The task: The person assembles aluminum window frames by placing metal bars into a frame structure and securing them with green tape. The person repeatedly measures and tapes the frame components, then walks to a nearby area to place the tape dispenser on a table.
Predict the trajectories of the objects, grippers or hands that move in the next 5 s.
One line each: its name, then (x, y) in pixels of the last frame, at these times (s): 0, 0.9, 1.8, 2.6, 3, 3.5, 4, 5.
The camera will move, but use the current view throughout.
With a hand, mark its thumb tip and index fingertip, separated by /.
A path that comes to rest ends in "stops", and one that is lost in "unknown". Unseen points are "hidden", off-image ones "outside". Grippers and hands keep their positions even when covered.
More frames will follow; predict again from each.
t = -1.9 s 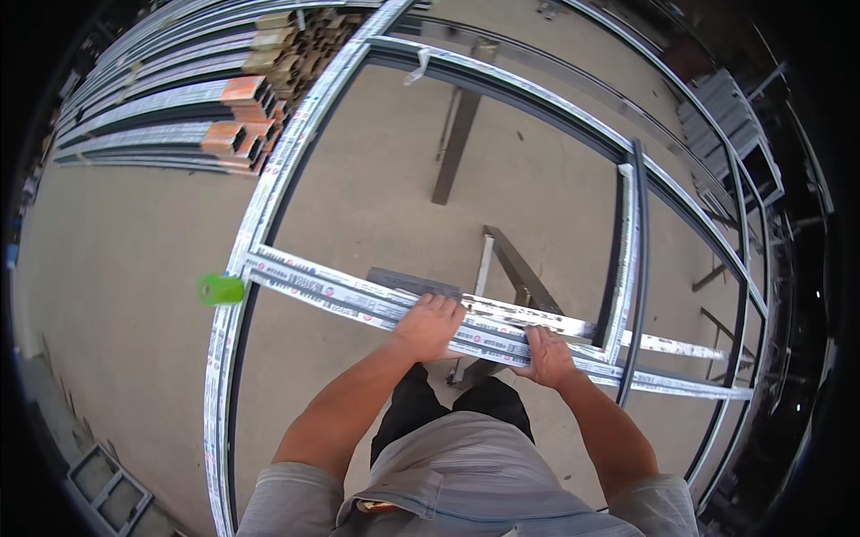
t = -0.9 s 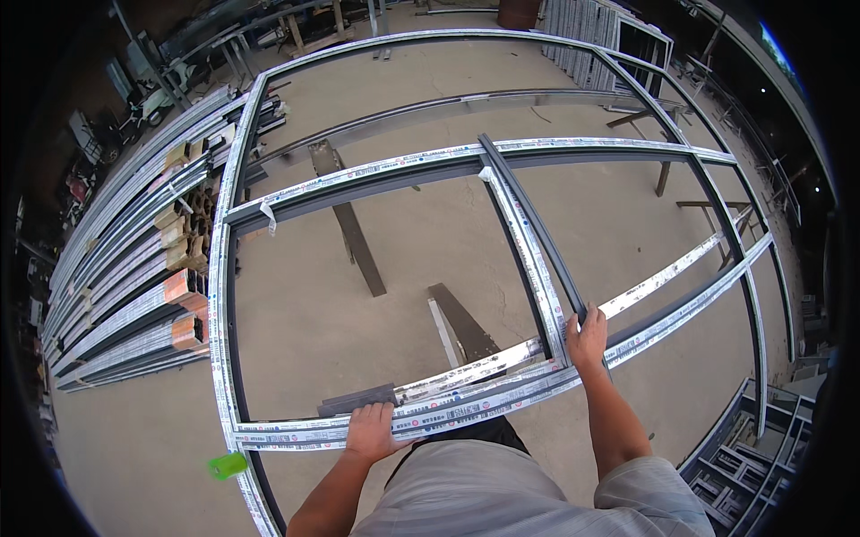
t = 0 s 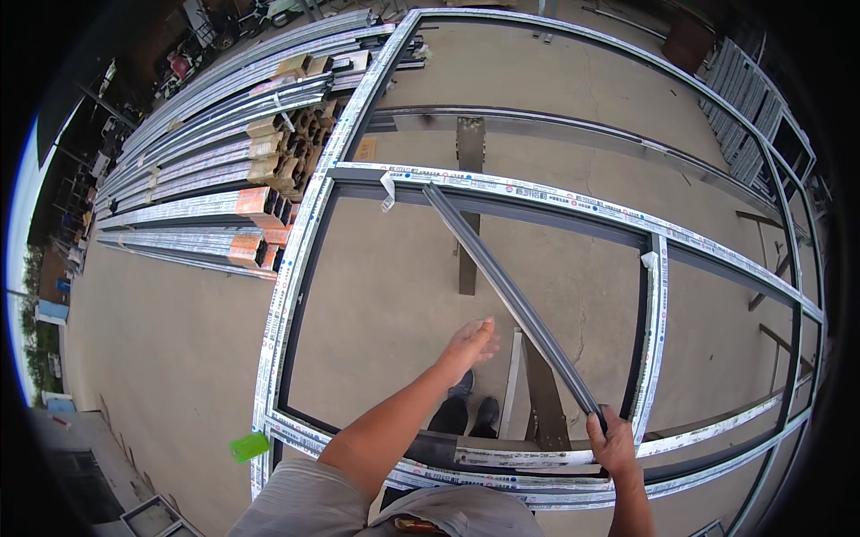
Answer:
dark gray metal bar with printed film: (520, 306) (507, 291) (504, 272) (483, 251) (473, 246) (467, 240) (499, 228) (517, 216)
left hand: (490, 318)/(495, 326) (493, 266)/(500, 285) (391, 195)/(388, 201) (376, 204)/(372, 206) (423, 219)/(428, 231) (429, 209)/(436, 228) (424, 198)/(429, 212) (417, 189)/(422, 195)
right hand: (591, 418)/(597, 420) (596, 362)/(612, 368) (618, 338)/(634, 341) (589, 301)/(603, 302) (572, 288)/(587, 286) (562, 274)/(578, 273) (574, 255)/(588, 244) (621, 229)/(609, 232)

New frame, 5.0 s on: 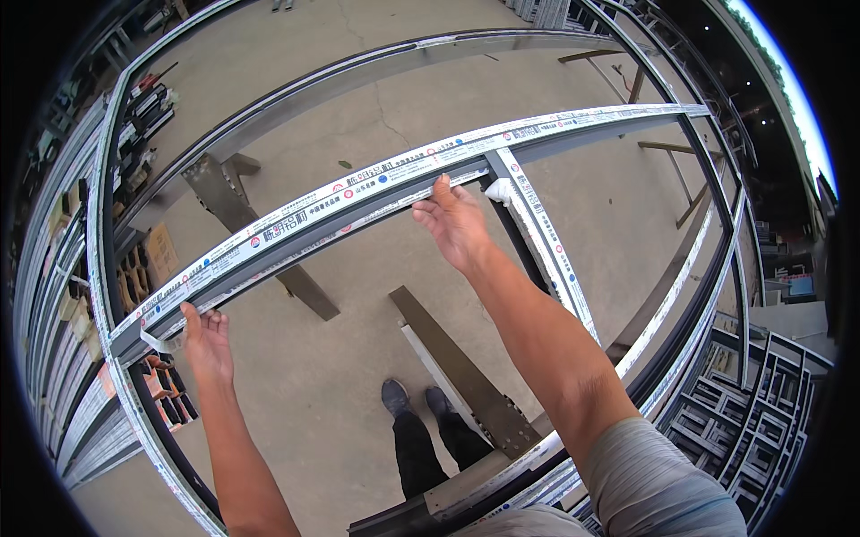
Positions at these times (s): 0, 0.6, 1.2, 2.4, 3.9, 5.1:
dark gray metal bar with printed film: (302, 246) (313, 238) (308, 235) (259, 267) stops
left hand: (184, 304)/(196, 301) (178, 298)/(191, 301) (176, 293)/(186, 303) outside outside outside
right hand: (441, 173)/(428, 184) (434, 168)/(425, 183) (428, 164)/(424, 181) (445, 443)/(450, 441) (468, 517)/(461, 499) (460, 526)/(453, 518)

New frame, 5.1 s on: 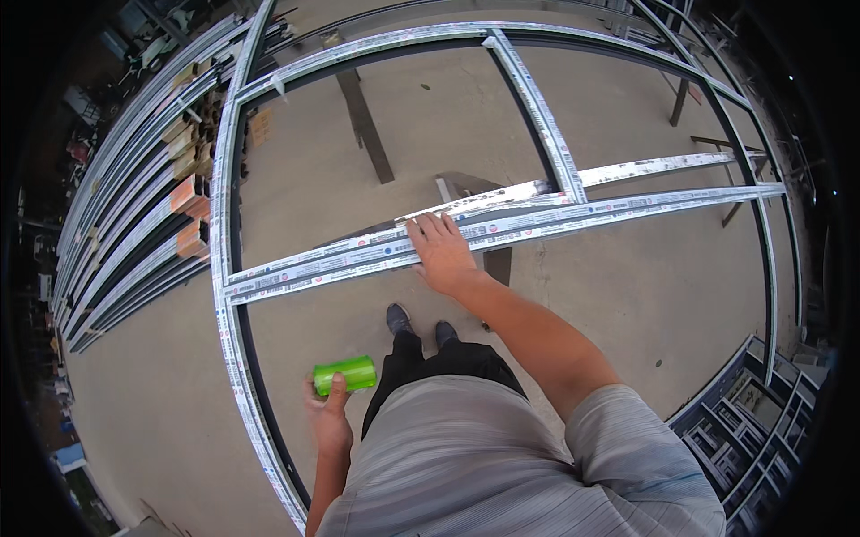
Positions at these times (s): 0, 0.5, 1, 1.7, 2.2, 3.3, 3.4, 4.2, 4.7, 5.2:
green roll of wrapping tape: (344, 376) (361, 375) (320, 388) (335, 451) (427, 462) (364, 505) (352, 510) (342, 535) outside outside
left hand: (338, 376)/(327, 367) (358, 380)/(346, 356) (324, 394)/(331, 393) (315, 459)/(317, 453) (332, 468)/(337, 469) (314, 513)/(311, 500) (311, 519)/(305, 506) (291, 533)/(295, 525) (318, 520)/(329, 518) (316, 514)/(322, 507)
right hand: (416, 267)/(411, 225) (373, 370)/(379, 365) (332, 384)/(340, 379) (325, 443)/(323, 419) (426, 443)/(410, 426) (364, 494)/(358, 471) (352, 500)/(347, 478) (342, 519)/(334, 510) outside/(342, 524) outside

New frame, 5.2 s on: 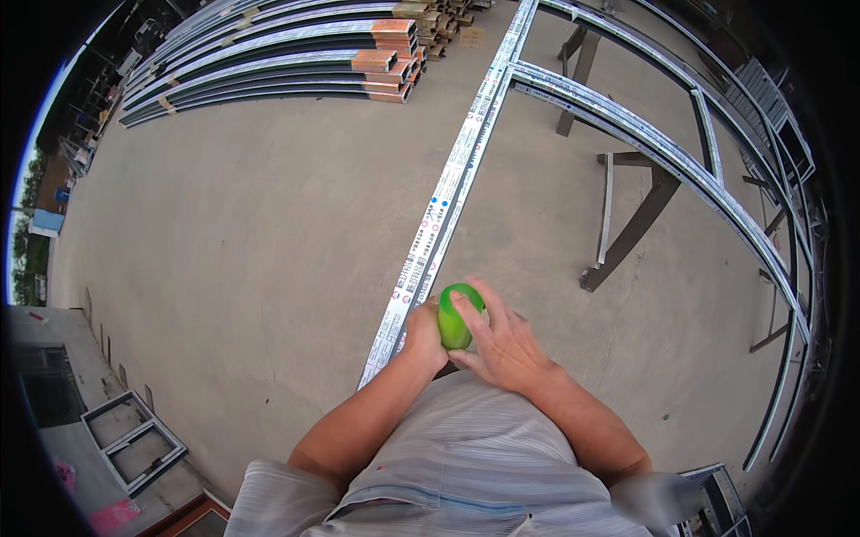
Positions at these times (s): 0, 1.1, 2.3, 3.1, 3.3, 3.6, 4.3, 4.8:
green roll of wrapping tape: (460, 315) (447, 329) hidden (403, 307) (385, 305) (373, 305) (378, 311) (447, 340)
left hand: (439, 299)/(458, 293) (363, 295)/(369, 304) (413, 312)/(420, 317) (410, 314)/(412, 305) (388, 302)/(392, 304) (373, 300)/(382, 304) (382, 304)/(388, 315) (383, 301)/(396, 313)
right hand: (459, 356)/(456, 295) (447, 354)/(459, 296) (420, 346)/(415, 325) (383, 324)/(394, 322) (383, 324)/(394, 322) (386, 325)/(395, 322) (377, 341)/(371, 278) (442, 361)/(457, 308)

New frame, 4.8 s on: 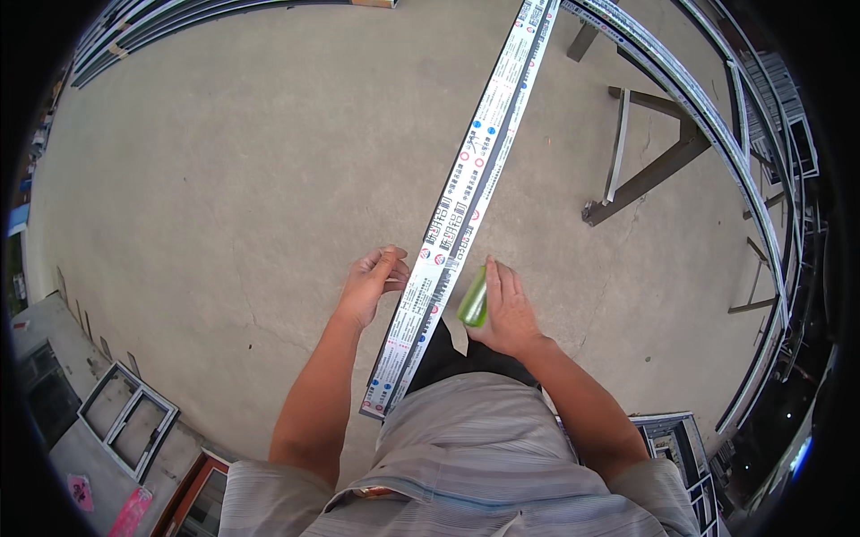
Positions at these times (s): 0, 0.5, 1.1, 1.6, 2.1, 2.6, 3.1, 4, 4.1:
green roll of wrapping tape: (476, 297) (436, 285) (379, 269) (462, 292) (389, 266) (362, 272) (449, 295) (354, 270) (355, 270)
left hand: (395, 249)/(408, 260) (433, 282)/(434, 279) (362, 265)/(381, 267) (399, 270)/(412, 277) (385, 261)/(402, 268) (342, 273)/(361, 257) (404, 275)/(416, 281) (341, 264)/(360, 259) (341, 265)/(360, 260)
right hand: (467, 319)/(490, 259) (429, 298)/(427, 256) (377, 309)/(378, 230) (450, 318)/(477, 258) (438, 287)/(458, 241) (362, 304)/(346, 241) (437, 312)/(464, 257) (424, 290)/(447, 233) (414, 296)/(435, 235)

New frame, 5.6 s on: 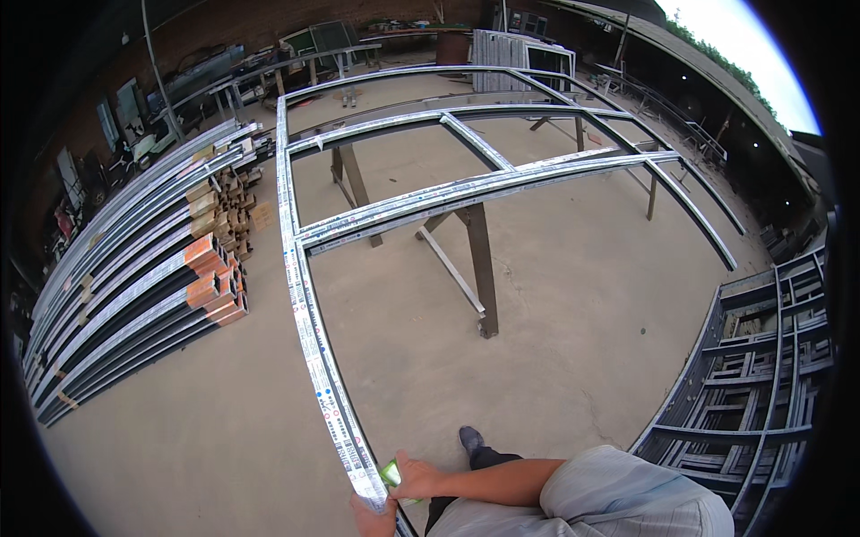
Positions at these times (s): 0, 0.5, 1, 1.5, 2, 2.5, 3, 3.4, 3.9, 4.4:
green roll of wrapping tape: (391, 475) (407, 461) (551, 400) (507, 373) (470, 333) (452, 264) (472, 210) (478, 190) (469, 177) (466, 180)
left hand: (382, 499)/(367, 492) (380, 486)/(352, 480) (386, 489)/(360, 478) (463, 411)/(439, 400) (484, 357)/(469, 344) (453, 278)/(451, 282) (469, 215)/(460, 219) (467, 192)/(463, 199) (453, 183)/(452, 188) (453, 180)/(450, 190)
right hand: (389, 495)/(400, 465) (410, 478)/(412, 451) (536, 404)/(555, 386) (498, 377)/(508, 358) (462, 329)/(474, 309) (455, 288)/(468, 235) (468, 234)/(484, 186) (476, 208)/(487, 167) (462, 198)/(481, 159) (460, 201)/(480, 161)

